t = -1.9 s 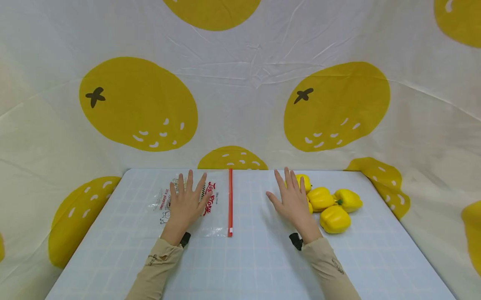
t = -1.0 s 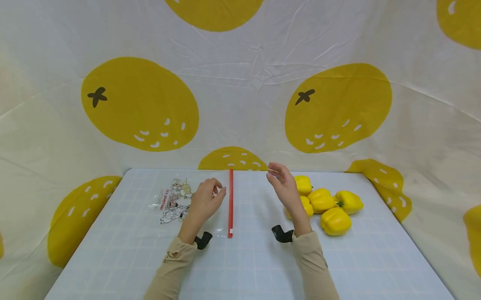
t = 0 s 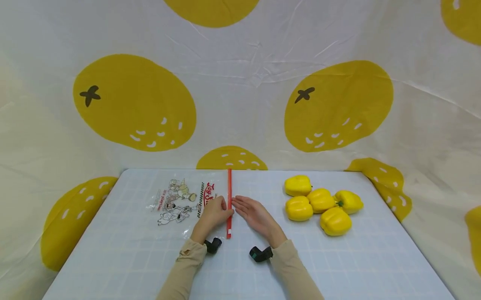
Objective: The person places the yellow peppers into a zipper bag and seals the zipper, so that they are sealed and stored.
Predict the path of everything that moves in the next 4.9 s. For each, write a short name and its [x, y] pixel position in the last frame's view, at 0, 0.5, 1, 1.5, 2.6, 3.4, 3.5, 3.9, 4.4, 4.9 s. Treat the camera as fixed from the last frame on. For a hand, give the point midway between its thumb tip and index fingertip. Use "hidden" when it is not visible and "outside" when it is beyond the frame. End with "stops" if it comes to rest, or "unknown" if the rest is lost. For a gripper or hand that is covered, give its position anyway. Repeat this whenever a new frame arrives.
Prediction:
right hand: [239, 199] [236, 200] [231, 202] [230, 204] [232, 203] [236, 202] [236, 202] [238, 201] [271, 183] [307, 192]

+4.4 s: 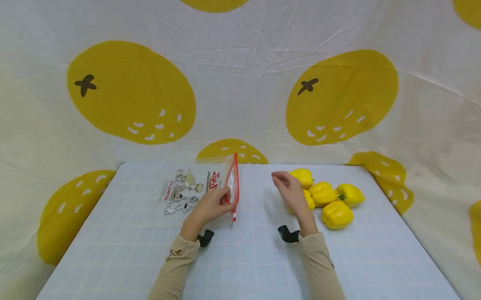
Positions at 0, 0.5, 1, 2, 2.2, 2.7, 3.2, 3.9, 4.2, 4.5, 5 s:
yellow bell pepper: [305, 201] [305, 201] [298, 202] [268, 196] [264, 195] [259, 184] [242, 186] [234, 181] [231, 178] stops
right hand: [273, 177] [309, 186] [298, 200] [269, 194] [266, 195] [261, 185] [242, 187] [239, 182] stops

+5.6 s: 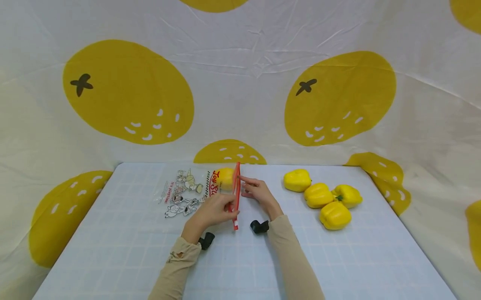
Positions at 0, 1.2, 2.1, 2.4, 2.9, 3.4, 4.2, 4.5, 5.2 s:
yellow bell pepper: [297, 180] [296, 180] [270, 184] [264, 185] [256, 185] [251, 183] [242, 183] stops
right hand: [240, 182] [297, 176] [269, 176] [262, 178] [258, 180] [255, 179] [249, 181] stops

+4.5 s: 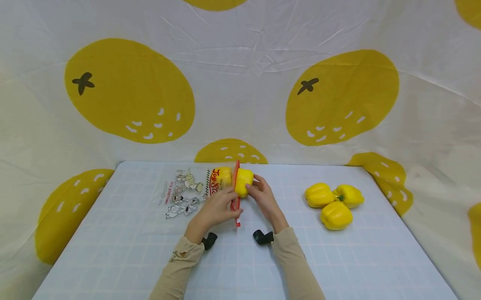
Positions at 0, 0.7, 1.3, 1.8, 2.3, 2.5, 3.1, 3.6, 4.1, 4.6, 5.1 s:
yellow bell pepper: [241, 182] [241, 181] [236, 180] [232, 180] [229, 179] [226, 178] [221, 178] [230, 178] stops
right hand: [248, 181] [248, 181] [247, 182] [245, 184] [241, 187] [239, 187] [238, 187] [238, 189] [239, 186] [244, 185] [255, 181]

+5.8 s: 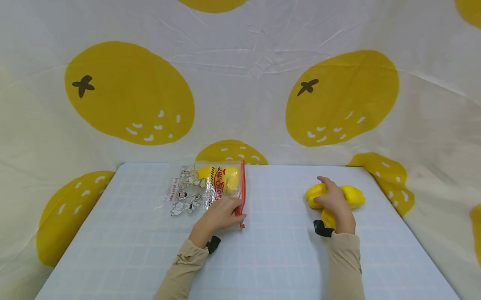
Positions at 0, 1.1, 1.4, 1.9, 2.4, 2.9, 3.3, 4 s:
yellow bell pepper: [318, 196] [305, 193] [294, 191] [286, 185] [258, 185] [245, 195] [240, 194] [237, 193]
right hand: [318, 190] [308, 193] [295, 190] [287, 182] [259, 183] [245, 195] [247, 196] [246, 202]

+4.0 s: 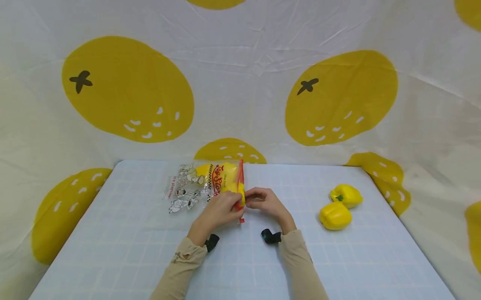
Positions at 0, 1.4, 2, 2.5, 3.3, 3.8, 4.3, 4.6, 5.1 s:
yellow bell pepper: [335, 216] [335, 216] [335, 216] [335, 216] [335, 216] [335, 216] [336, 218] [332, 218] [309, 197]
right hand: [245, 200] [244, 199] [242, 199] [241, 198] [314, 183] [351, 214] [339, 220] [333, 217] [307, 192]

